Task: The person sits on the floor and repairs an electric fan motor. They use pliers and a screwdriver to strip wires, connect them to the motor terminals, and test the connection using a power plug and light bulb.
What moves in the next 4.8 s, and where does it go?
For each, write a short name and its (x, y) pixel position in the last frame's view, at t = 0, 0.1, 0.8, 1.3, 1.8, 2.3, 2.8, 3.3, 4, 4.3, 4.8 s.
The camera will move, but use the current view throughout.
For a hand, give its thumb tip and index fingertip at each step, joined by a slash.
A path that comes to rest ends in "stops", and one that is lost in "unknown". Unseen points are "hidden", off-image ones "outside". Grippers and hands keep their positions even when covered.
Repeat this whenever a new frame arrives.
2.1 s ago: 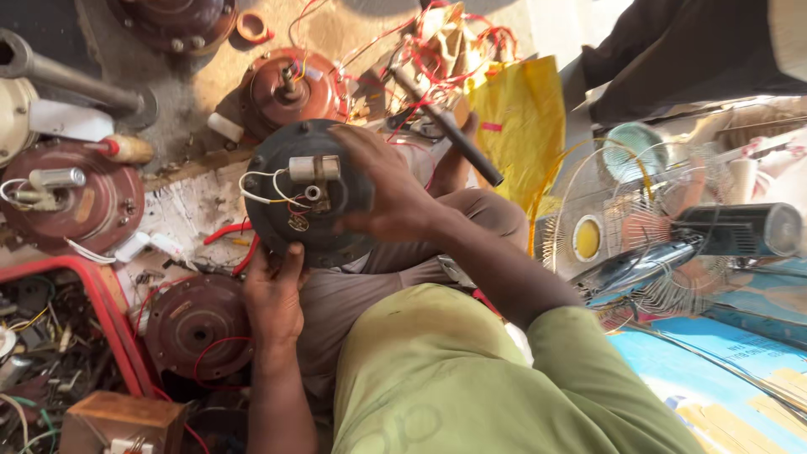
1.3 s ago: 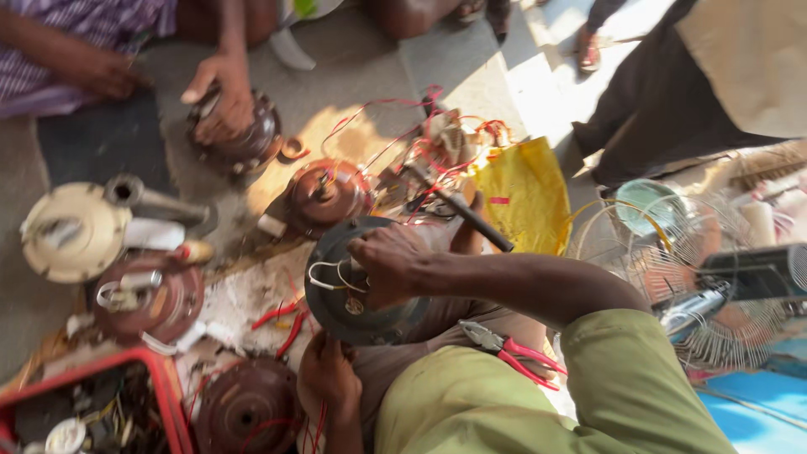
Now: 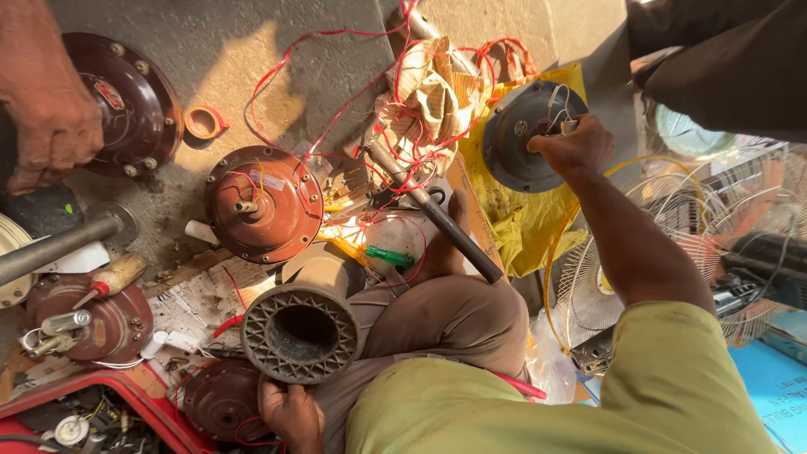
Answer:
dark grey fan motor: (533, 136) (531, 141) (528, 132) (457, 202) stops
maroon fan motor with sticker and thin wires: (264, 203) (264, 203) (264, 203) (264, 203) (264, 203) (264, 203) (279, 192) (303, 211) (279, 311) (261, 307) (264, 314)
left hand: (295, 371)/(282, 360) (294, 369)/(283, 359) (293, 327)/(292, 321) (258, 393)/(262, 386) outside (275, 397)/(272, 394) (269, 406)/(266, 405) (273, 390)/(269, 389) (254, 371)/(235, 359) (259, 340)/(235, 328) (265, 325)/(248, 319)
right hand: (532, 148)/(568, 134) (528, 147)/(564, 133) (517, 148)/(557, 127) (530, 188)/(529, 162) (442, 265)/(441, 253) (273, 217)/(282, 198) (293, 187)/(290, 176) (327, 201)/(313, 199) (270, 326)/(273, 300) (299, 271)/(292, 252) (304, 343)/(307, 337)

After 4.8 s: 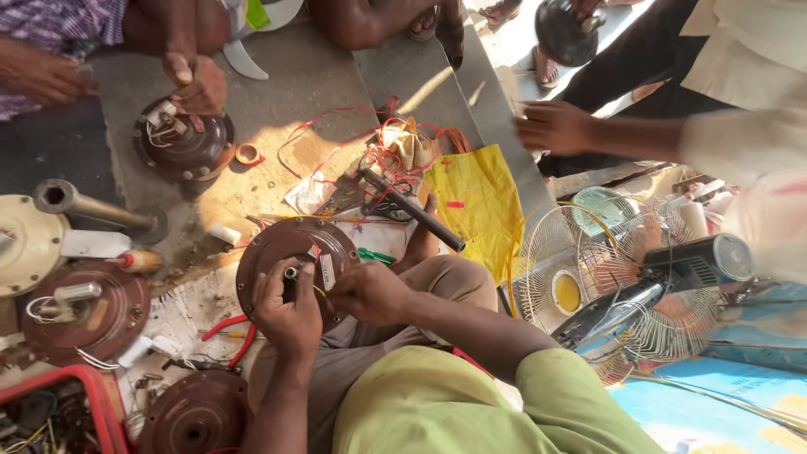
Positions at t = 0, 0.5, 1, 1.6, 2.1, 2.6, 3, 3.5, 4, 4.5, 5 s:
maroon fan motor with sticker and thin wires: (298, 274) (310, 286) (311, 286) (302, 295) (295, 292) (299, 282) (289, 289) (294, 287) (292, 298) stops
left hand: (309, 267)/(296, 261) (319, 283)/(304, 269) (321, 285)/(303, 269) (314, 310)/(297, 295) (312, 288)/(289, 293) (297, 284)/(283, 285) (291, 283)/(278, 287) (302, 280)/(292, 278) (307, 295)/(298, 280) (310, 285)/(305, 277) (316, 282)/(307, 274)
right hand: (334, 298)/(335, 296) (313, 288)/(309, 277) (309, 267)/(311, 263) (341, 291)/(327, 281) (329, 279)/(313, 274) (311, 246)/(305, 241) (320, 260)/(306, 258) (301, 259)/(302, 255) (306, 270)/(314, 266) (311, 268)/(322, 262) (334, 260)/(324, 242)

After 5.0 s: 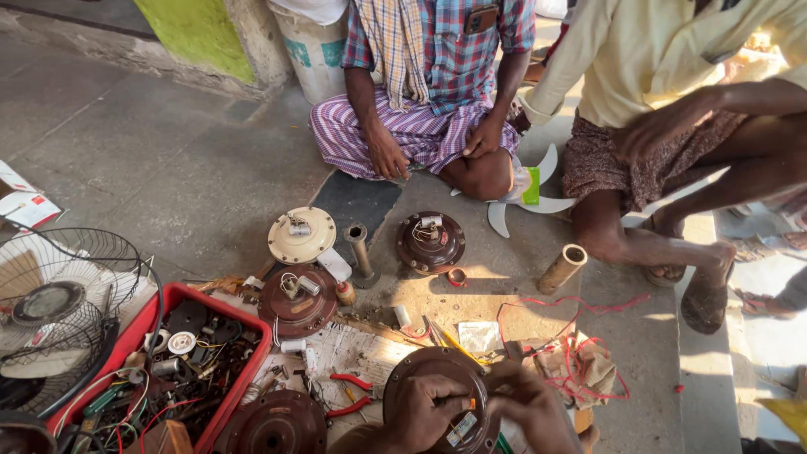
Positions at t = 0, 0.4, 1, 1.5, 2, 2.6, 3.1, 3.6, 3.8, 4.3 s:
maroon fan motor with sticker and thin wires: (440, 402) (445, 400) (448, 406) (443, 406) (441, 401) (454, 419) (459, 402) (474, 389) stops
left hand: (470, 403)/(467, 391) (457, 394)/(449, 388) (458, 390)/(450, 384) (461, 402)/(455, 389) (454, 402)/(452, 383) (468, 409)/(466, 397) (468, 388)/(468, 382) (479, 375)/(478, 373) (475, 374)/(476, 373) (470, 400)/(475, 371)
right hand: (492, 402)/(496, 381) (472, 409)/(464, 397) (473, 405)/(463, 389) (469, 380)/(466, 372) (468, 393)/(464, 387) (481, 399)/(481, 391) (488, 390)/(491, 368) (496, 370)/(497, 361) (489, 378)/(494, 362) (495, 391)/(495, 384)

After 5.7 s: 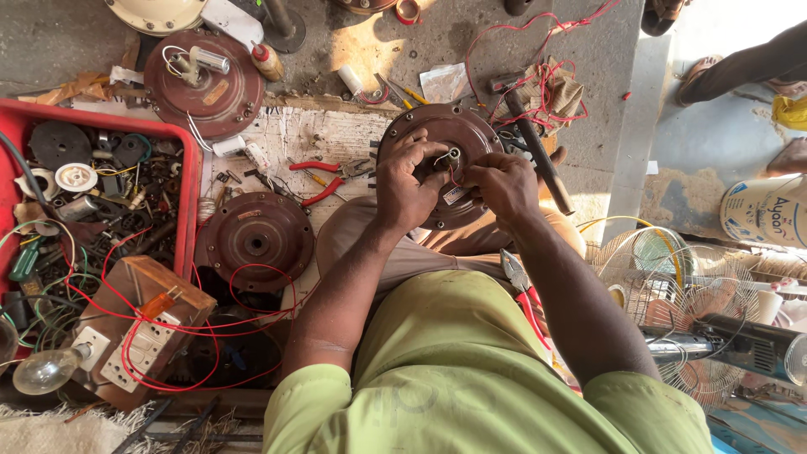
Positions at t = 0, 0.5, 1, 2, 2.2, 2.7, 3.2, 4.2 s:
left hand: (443, 173)/(447, 151) (442, 178)/(446, 153) (444, 178)/(444, 149) (442, 169)/(439, 151) (442, 170)/(438, 149) (443, 172)/(438, 152) (443, 171)/(440, 149) (430, 152)/(426, 152)
right hand: (465, 173)/(463, 173) (461, 179)/(457, 174) (460, 161)/(472, 153) (459, 155)/(459, 147) (462, 168)/(468, 150) (458, 167)/(454, 155) (460, 160)/(463, 151) (434, 173)/(433, 157)

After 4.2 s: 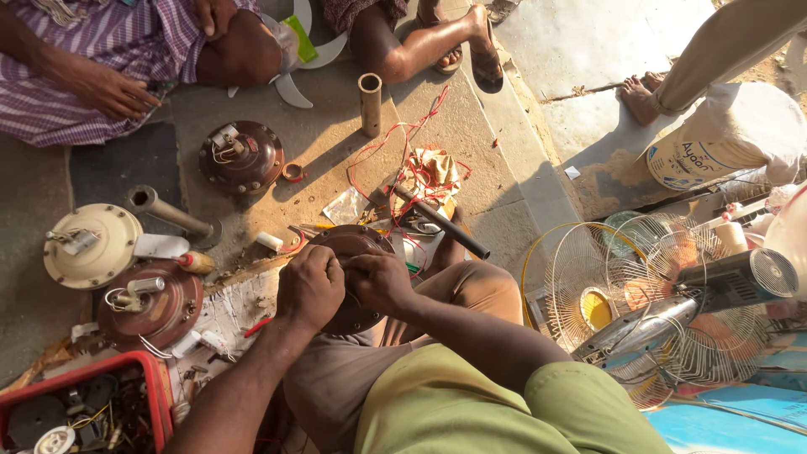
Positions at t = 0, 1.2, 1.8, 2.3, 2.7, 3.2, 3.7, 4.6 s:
maroon fan motor with sticker and thin wires: (349, 277) (353, 280) (353, 283) (345, 276) (336, 278) (326, 282) (330, 282) (340, 270)
left hand: (334, 259)/(331, 261) (345, 269)/(340, 262) (340, 259)/(340, 256) (334, 262)/(320, 248) (320, 264)/(316, 258) (316, 260)/(317, 263) (315, 257)/(317, 256) (331, 252)/(334, 253)
right hand: (350, 273)/(345, 261) (353, 291)/(349, 276) (351, 289)/(351, 286) (341, 290)/(336, 281) (340, 291)/(332, 278) (335, 271)/(326, 263) (335, 272)/(324, 264) (353, 270)/(346, 260)

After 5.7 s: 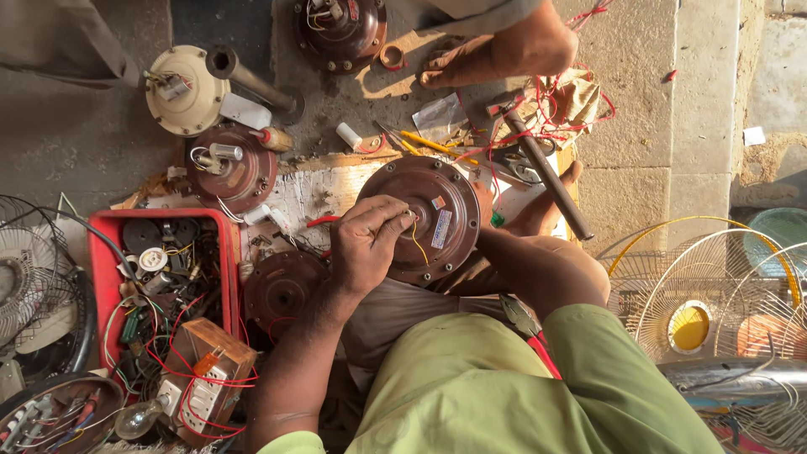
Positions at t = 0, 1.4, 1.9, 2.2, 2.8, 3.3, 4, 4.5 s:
maroon fan motor with sticker and thin wires: (417, 218) (410, 220) (404, 215) (406, 216) (408, 218) (401, 212) (396, 219) (397, 217)
yellow-handled screwdriver: hidden (457, 224) (452, 236) (450, 239) (450, 239) (434, 241) (435, 241) (426, 239)
left hand: (408, 216)/(406, 208) (414, 222)/(408, 202) (411, 219)/(406, 202) (412, 219)/(409, 203) (413, 220)/(409, 202) (409, 217)/(403, 195) (398, 203)/(397, 205) (400, 197)/(400, 201)
right hand: (434, 202)/(442, 188) (454, 232)/(453, 212) (460, 250)/(459, 235) (461, 243)/(454, 234) (463, 242)/(453, 236) (445, 243)/(436, 236) (434, 259)/(438, 238) (400, 256)/(413, 210)

